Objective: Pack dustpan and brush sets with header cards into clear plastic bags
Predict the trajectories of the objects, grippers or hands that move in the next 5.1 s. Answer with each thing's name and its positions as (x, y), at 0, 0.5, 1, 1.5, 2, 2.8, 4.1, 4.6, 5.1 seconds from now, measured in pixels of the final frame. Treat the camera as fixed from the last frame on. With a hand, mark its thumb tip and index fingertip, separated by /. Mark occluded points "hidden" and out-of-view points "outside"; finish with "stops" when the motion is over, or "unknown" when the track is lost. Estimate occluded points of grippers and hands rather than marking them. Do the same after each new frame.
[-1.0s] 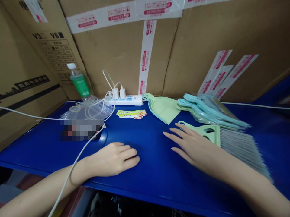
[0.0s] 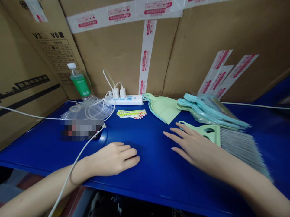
right hand: (171, 143)/(162, 133) (171, 144)/(162, 133) (171, 144)/(162, 133) (171, 145)/(162, 133) (171, 144)/(163, 133) (171, 144)/(164, 132) (171, 140)/(163, 130) (167, 133)/(160, 123) (165, 122)/(158, 123)

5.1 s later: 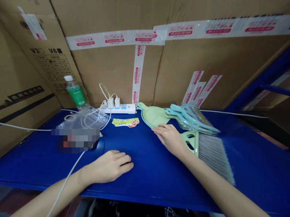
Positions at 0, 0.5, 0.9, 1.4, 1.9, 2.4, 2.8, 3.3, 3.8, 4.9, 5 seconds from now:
green dustpan: (155, 116) (157, 113) (153, 117) (144, 143) (143, 147) (143, 144) (143, 147) (142, 149) (143, 158) (148, 151) (147, 151)
green brush with grey bristles: (200, 146) (200, 146) (200, 146) (200, 146) (200, 146) (200, 146) (194, 141) (155, 155) (146, 159) (147, 155) (147, 155)
left hand: (127, 166)/(131, 166) (128, 162)/(132, 163) (128, 159)/(133, 160) (129, 160)/(134, 160) (133, 168)/(136, 167) (134, 164)/(138, 165) (131, 167)/(138, 168) (122, 166)/(132, 166) (122, 142)/(124, 144) (132, 143)/(130, 145) (132, 143)/(130, 145)
right hand: (156, 131)/(150, 131) (161, 127)/(154, 130) (159, 136)/(151, 141) (160, 173)/(153, 180) (171, 150)/(167, 145) (181, 139)/(183, 140) (186, 141)/(179, 138) (146, 155)/(140, 154) (146, 159)/(139, 145) (146, 169)/(140, 136) (144, 169)/(140, 136)

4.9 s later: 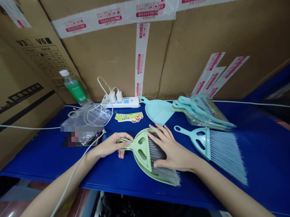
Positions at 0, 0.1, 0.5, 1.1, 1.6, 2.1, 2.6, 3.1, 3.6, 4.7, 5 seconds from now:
green dustpan: (152, 154) (152, 154) (151, 154) (150, 153) (148, 153) (145, 153) (146, 153) (147, 153) (145, 153) stops
green brush with grey bristles: (151, 154) (151, 154) (150, 153) (149, 153) (145, 152) (143, 152) stops
yellow-green header card: (129, 116) (129, 116) (129, 116) (129, 116) (129, 116) (129, 116) (129, 119) (152, 138) (151, 154) stops
left hand: (135, 143)/(133, 143) (135, 143)/(133, 143) (135, 145)/(133, 142) (132, 143)/(132, 142) (122, 145)/(127, 147) (120, 145)/(125, 149) (120, 146)/(125, 149) (123, 145)/(125, 149) (122, 145)/(125, 149) (121, 144)/(127, 145) (120, 132)/(123, 131)
right hand: (150, 168)/(144, 133) (149, 167)/(144, 133) (148, 166)/(144, 132) (150, 175)/(139, 144) (152, 149)/(143, 135) (144, 114)/(142, 118) (145, 115)/(145, 120) (170, 157)/(161, 149) (150, 172)/(148, 155) (153, 157)/(149, 133) (154, 154)/(150, 133)

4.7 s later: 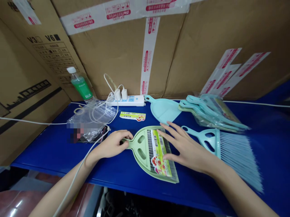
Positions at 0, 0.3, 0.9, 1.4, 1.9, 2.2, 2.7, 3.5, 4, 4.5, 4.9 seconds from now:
green dustpan: (152, 152) (151, 152) (151, 152) (151, 152) (151, 152) (149, 153) (154, 158) (176, 151) (178, 155) stops
green brush with grey bristles: (149, 151) (148, 150) (148, 150) (148, 150) (148, 150) (148, 151) (152, 155) (175, 148) (176, 152) stops
yellow-green header card: (159, 153) (159, 153) (159, 153) (159, 153) (159, 153) (156, 162) (165, 173) (191, 169) (192, 172) (195, 172) (194, 175)
clear plastic bag: (92, 116) (92, 116) (92, 115) (93, 115) (103, 116) (104, 116) (103, 118) (126, 143) (130, 141) (131, 137) (134, 141)
left hand: (127, 141)/(133, 143) (126, 130)/(129, 129) (111, 125)/(110, 127) (112, 124)/(115, 122) (116, 129)/(124, 126) (116, 131)/(123, 131) (114, 132)/(121, 133) (128, 158)/(126, 167) (131, 149)/(141, 150) (137, 148)/(139, 151) (141, 153)/(143, 156)
right hand: (159, 156)/(155, 132) (160, 154)/(155, 131) (160, 149)/(155, 132) (159, 149)/(153, 132) (156, 151)/(150, 136) (145, 155)/(140, 143) (143, 150)/(140, 143) (167, 137)/(163, 133) (165, 142)/(162, 138) (165, 142)/(161, 137) (163, 143)/(159, 137)

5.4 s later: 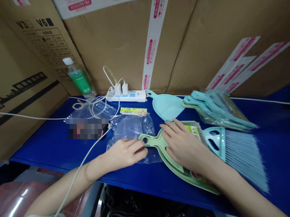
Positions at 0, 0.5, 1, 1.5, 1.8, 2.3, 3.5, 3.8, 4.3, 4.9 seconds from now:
green dustpan: (181, 154) (177, 153) (181, 152) (184, 150) (182, 153) (182, 152) (185, 160) (185, 160) (181, 160) (177, 159)
green brush with grey bristles: (179, 151) (175, 151) (179, 149) (182, 147) (180, 150) (180, 150) (184, 157) (184, 157) (180, 158) (176, 157)
yellow-green header card: (194, 151) (191, 154) (196, 166) (199, 166) (198, 168) (198, 168) (204, 175) (204, 174) (198, 173) (192, 170)
clear plastic bag: (133, 137) (134, 138) (135, 144) (138, 142) (143, 144) (145, 146) (148, 148) (148, 148) (146, 148) (144, 147)
left hand: (142, 148)/(143, 151) (143, 152)/(147, 154) (113, 126)/(116, 126) (120, 129)/(123, 122) (125, 131)/(131, 123) (126, 133)/(132, 127) (133, 136)/(137, 129) (135, 135)/(128, 130) (138, 134)/(141, 138) (138, 135)/(140, 142)
right hand: (162, 142)/(160, 133) (160, 142)/(158, 134) (166, 138)/(162, 132) (167, 136)/(164, 131) (166, 138)/(163, 133) (169, 138)/(162, 135) (173, 143)/(173, 146) (174, 143)/(177, 148) (170, 145)/(172, 149) (167, 140)/(165, 139)

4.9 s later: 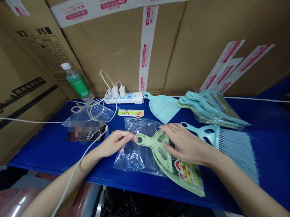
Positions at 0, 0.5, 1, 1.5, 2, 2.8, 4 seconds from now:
green dustpan: (172, 158) (160, 153) (156, 151) (158, 155) (154, 159) (154, 162) (150, 145)
green brush with grey bristles: (171, 156) (158, 151) (155, 148) (157, 152) (153, 156) (153, 158) (149, 142)
yellow-green header card: (186, 169) (169, 156) (167, 153) (168, 157) (165, 164) (165, 167) (167, 151)
left hand: (134, 135)/(137, 143) (128, 128)/(128, 135) (127, 128)/(125, 135) (129, 129)/(125, 136) (129, 129)/(123, 136) (128, 129)/(123, 129) (123, 124)/(119, 125)
right hand: (163, 140)/(161, 139) (165, 130)/(161, 130) (162, 129)/(157, 127) (164, 125)/(158, 132) (163, 131)/(162, 136) (166, 133)/(162, 137) (166, 134)/(158, 118)

